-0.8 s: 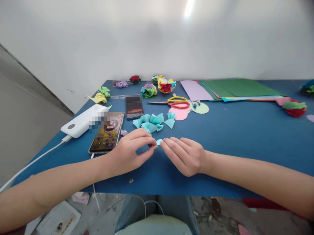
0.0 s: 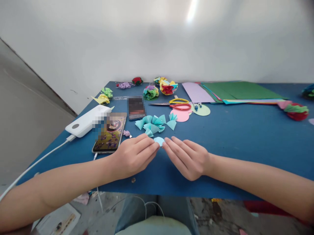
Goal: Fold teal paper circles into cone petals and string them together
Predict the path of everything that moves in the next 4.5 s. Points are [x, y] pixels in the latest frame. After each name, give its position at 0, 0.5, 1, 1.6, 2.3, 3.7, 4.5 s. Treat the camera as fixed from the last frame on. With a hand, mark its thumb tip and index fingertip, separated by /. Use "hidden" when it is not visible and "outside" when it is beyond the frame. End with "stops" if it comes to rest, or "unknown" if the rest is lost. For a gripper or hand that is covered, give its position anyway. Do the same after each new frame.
teal paper cone petal: [159, 141] [157, 137] [157, 136] [159, 133] stops
left hand: [155, 151]/[161, 148] [156, 151]/[161, 146] [158, 147]/[160, 143] [158, 144]/[156, 141] [159, 144]/[159, 139] stops
right hand: [171, 159]/[164, 147] [167, 152]/[163, 145] [166, 146]/[162, 140] [163, 140]/[164, 139] [165, 139]/[166, 138] stops

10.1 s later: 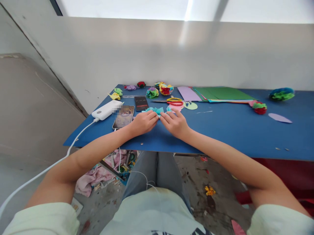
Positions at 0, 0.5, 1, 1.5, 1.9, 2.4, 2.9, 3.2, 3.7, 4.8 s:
left hand: [158, 121]/[158, 120] [158, 122]/[157, 121] [158, 122]/[157, 121] [158, 121]/[157, 120] [158, 121]/[157, 121] [158, 122]/[156, 121] [158, 121]/[156, 121] [157, 121]/[157, 120] [157, 121]/[156, 121] [157, 113]/[152, 121]
right hand: [163, 119]/[160, 119] [163, 119]/[161, 119] [162, 119]/[162, 121] [162, 119]/[163, 121] [162, 119]/[162, 121] [162, 119]/[161, 120] [162, 119]/[162, 120] [162, 119]/[162, 120] [161, 119]/[162, 121] [161, 122]/[161, 111]

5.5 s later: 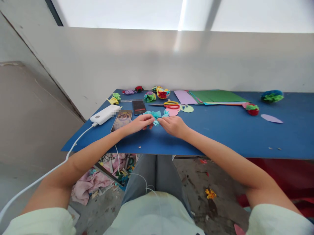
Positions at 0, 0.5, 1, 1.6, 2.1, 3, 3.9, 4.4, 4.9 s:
teal paper cone petal: [156, 123] [157, 123] [157, 122] [156, 121] [164, 117] [156, 119] [156, 126] [153, 122] [153, 122]
left hand: [156, 119]/[155, 124] [156, 124]/[156, 122] [154, 123]/[155, 121] [153, 121]/[154, 119] [145, 110]/[147, 112] [155, 120]/[155, 124] [159, 127]/[157, 132] [156, 124]/[152, 128] [156, 124]/[152, 128]
right hand: [161, 123]/[158, 121] [161, 123]/[160, 122] [160, 123]/[161, 124] [160, 122]/[160, 122] [165, 120]/[168, 119] [160, 122]/[158, 120] [159, 125]/[161, 125] [160, 128]/[154, 127] [160, 129]/[154, 126]

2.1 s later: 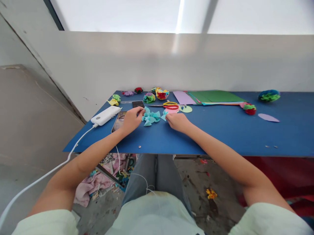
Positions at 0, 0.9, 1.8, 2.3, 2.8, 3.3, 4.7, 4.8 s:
teal paper cone petal: [163, 117] [155, 120] [156, 126] [153, 123] [153, 123] [153, 123] [154, 123] [155, 123]
left hand: [145, 112]/[147, 113] [155, 120]/[154, 125] [159, 127]/[156, 132] [156, 124]/[152, 129] stops
right hand: [165, 121]/[168, 119] [159, 123]/[158, 121] [158, 125]/[160, 126] [159, 128]/[154, 128] [159, 130]/[154, 126] [159, 130]/[152, 127] [160, 127]/[153, 125] [165, 120]/[159, 117]

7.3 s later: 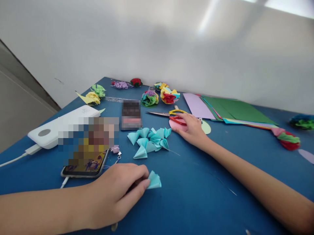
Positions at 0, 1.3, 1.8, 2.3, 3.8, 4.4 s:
teal paper cone petal: [154, 181] [154, 181] [154, 181] [154, 182] [139, 169] [139, 158]
left hand: [148, 182]/[145, 190] [147, 183]/[144, 191] [148, 182]/[145, 190] [147, 184]/[144, 191] [138, 163]/[138, 147] [140, 166]/[139, 153]
right hand: [174, 128]/[175, 115] [177, 125]/[176, 117] [178, 127]/[174, 118] [179, 126]/[174, 118] [177, 133]/[173, 128] [172, 157]/[165, 151]

